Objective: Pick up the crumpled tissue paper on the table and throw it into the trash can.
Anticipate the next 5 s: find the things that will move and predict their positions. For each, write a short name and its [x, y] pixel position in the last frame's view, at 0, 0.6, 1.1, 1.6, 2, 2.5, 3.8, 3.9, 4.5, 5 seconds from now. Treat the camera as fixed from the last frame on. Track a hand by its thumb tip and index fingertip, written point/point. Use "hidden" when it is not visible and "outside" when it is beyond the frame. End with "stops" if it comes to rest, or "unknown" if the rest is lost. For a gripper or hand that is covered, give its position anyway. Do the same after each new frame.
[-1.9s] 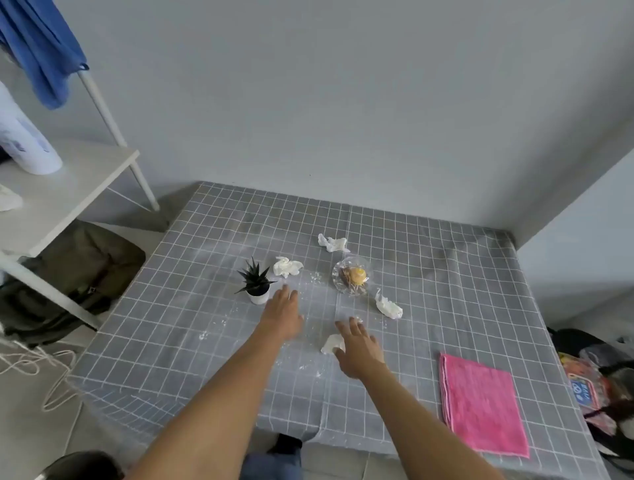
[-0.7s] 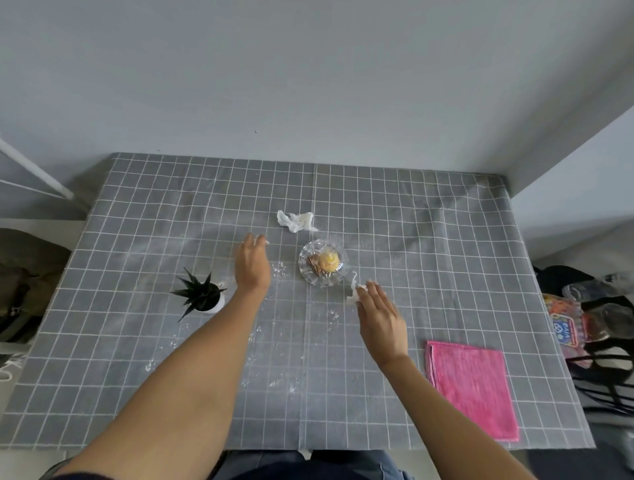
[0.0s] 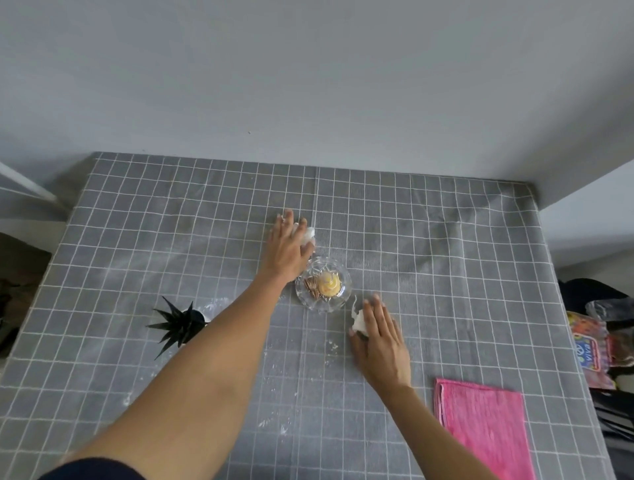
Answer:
crumpled white tissue: [360, 321] [364, 317] [342, 323] [269, 353] [167, 396] outside outside stops
crumpled white tissue: [307, 236] [287, 258] [278, 325] [199, 406] outside outside outside outside outside outside
left hand: [308, 238]/[301, 216] [275, 266]/[280, 237] [260, 347]/[260, 313] [160, 477]/[145, 439] outside outside outside outside outside outside
right hand: [354, 329]/[367, 303] [364, 341]/[362, 315] [354, 384]/[338, 351] [275, 428]/[248, 407] outside outside outside outside outside outside

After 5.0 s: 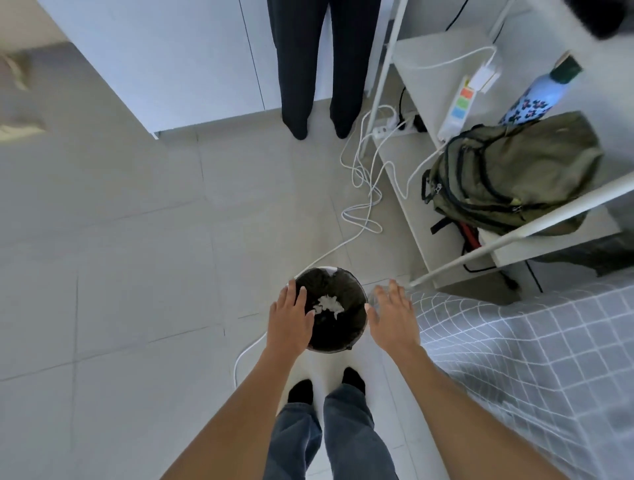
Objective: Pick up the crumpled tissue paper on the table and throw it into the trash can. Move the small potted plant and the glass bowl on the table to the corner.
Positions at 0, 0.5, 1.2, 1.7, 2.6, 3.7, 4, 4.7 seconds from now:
left hand: [311, 305]/[302, 282] [353, 301]/[349, 266] outside outside outside outside outside outside
right hand: [369, 301]/[379, 280] [413, 328]/[433, 298] outside outside outside outside outside outside

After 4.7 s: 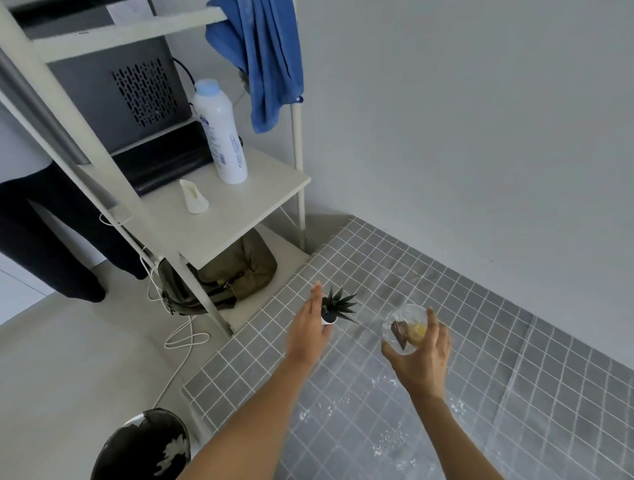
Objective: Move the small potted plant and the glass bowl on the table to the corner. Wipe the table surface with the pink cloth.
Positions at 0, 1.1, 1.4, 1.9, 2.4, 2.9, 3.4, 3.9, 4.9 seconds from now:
small potted plant: [334, 308] [301, 293] stops
glass bowl with yellow contents: [408, 329] [336, 267] [338, 267] stops
left hand: [334, 324]/[318, 283] [312, 301]/[304, 285] [315, 303]/[304, 286] [314, 308]/[290, 280] [303, 342]/[284, 313] [345, 437]/[339, 398] outside outside outside
right hand: [379, 343]/[425, 309] [317, 279]/[348, 252] [319, 280]/[348, 252] [324, 286]/[353, 251] [356, 326]/[381, 296] [409, 479]/[435, 447] outside outside outside

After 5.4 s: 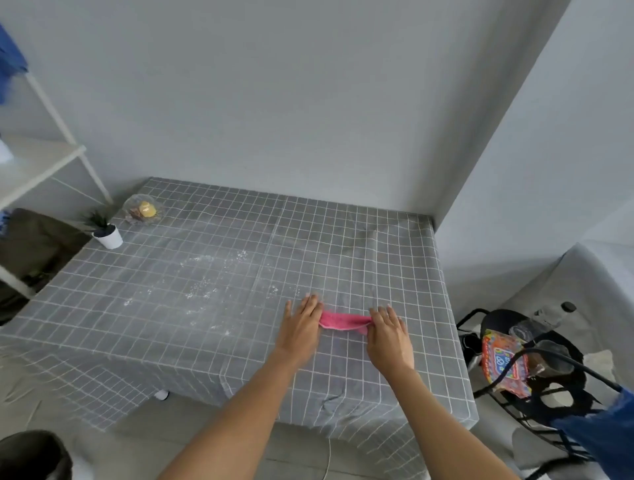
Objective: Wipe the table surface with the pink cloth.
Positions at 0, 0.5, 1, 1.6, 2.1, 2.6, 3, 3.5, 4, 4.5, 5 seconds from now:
pink cloth: [345, 322] [228, 288] [196, 243] [186, 279] [195, 283] [200, 286] [234, 290] [239, 290] [139, 305] [204, 312] [167, 311]
left hand: [316, 320]/[320, 293] [195, 276]/[194, 253] [160, 245]/[157, 218] [139, 284]/[145, 265] [120, 264]/[128, 251] [119, 267]/[127, 252] [120, 266]/[127, 252] [97, 276]/[107, 261] [80, 284]/[91, 267] stops
right hand: [373, 324]/[372, 306] [252, 273]/[251, 256] [214, 255]/[214, 232] [176, 281]/[195, 266] [152, 264]/[183, 249] [168, 268]/[183, 252] [202, 270]/[220, 256] [209, 274]/[223, 258] [107, 291]/[119, 270] [177, 289]/[199, 276] [136, 295]/[153, 275]

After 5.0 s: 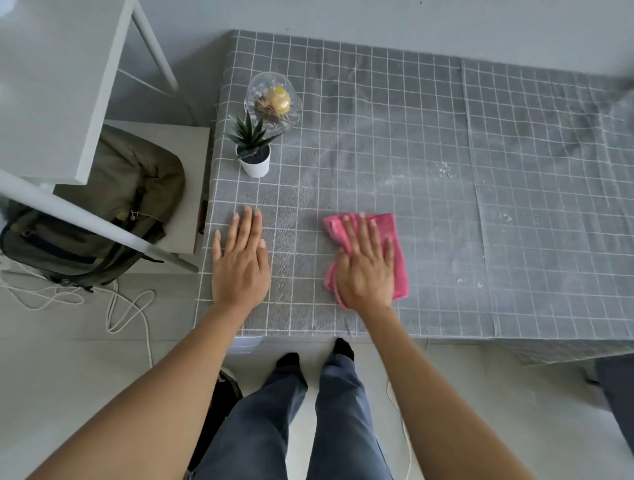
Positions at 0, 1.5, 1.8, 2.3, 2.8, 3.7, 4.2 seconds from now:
pink cloth: [367, 258] [369, 257] [294, 251] [301, 251] [304, 251] [343, 261] [378, 268]
left hand: [258, 243]/[253, 211] [236, 255]/[232, 224] stops
right hand: [346, 249]/[351, 217] [349, 236]/[372, 213] [268, 242]/[272, 209] [276, 239]/[284, 207] [279, 241]/[287, 207] [320, 250]/[333, 218] [356, 256]/[365, 226]

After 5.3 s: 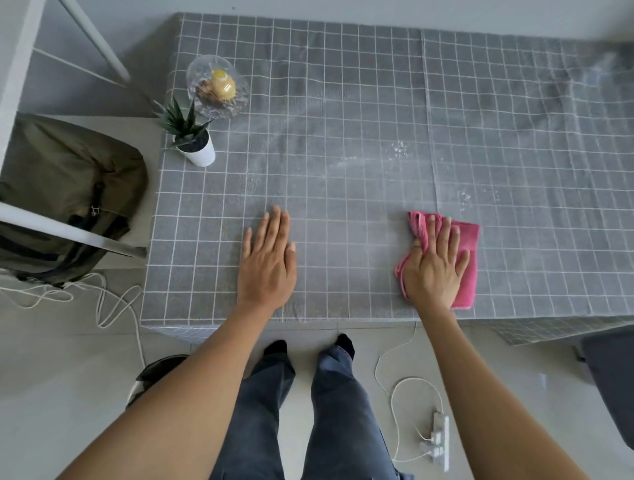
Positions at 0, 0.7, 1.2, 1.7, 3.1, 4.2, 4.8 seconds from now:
pink cloth: [440, 259] [421, 259] [362, 274] [414, 284] [360, 266] [373, 243] [400, 234]
left hand: [288, 245]/[281, 213] [286, 243]/[282, 213] [275, 263]/[269, 232] [274, 264]/[269, 232] [273, 264]/[269, 232] [273, 262]/[268, 231] [269, 235]/[261, 206]
right hand: [421, 246]/[439, 218] [403, 247]/[409, 217] [339, 261]/[359, 231] [395, 273]/[402, 242] [338, 250]/[357, 221] [348, 240]/[343, 209] [380, 224]/[390, 194]

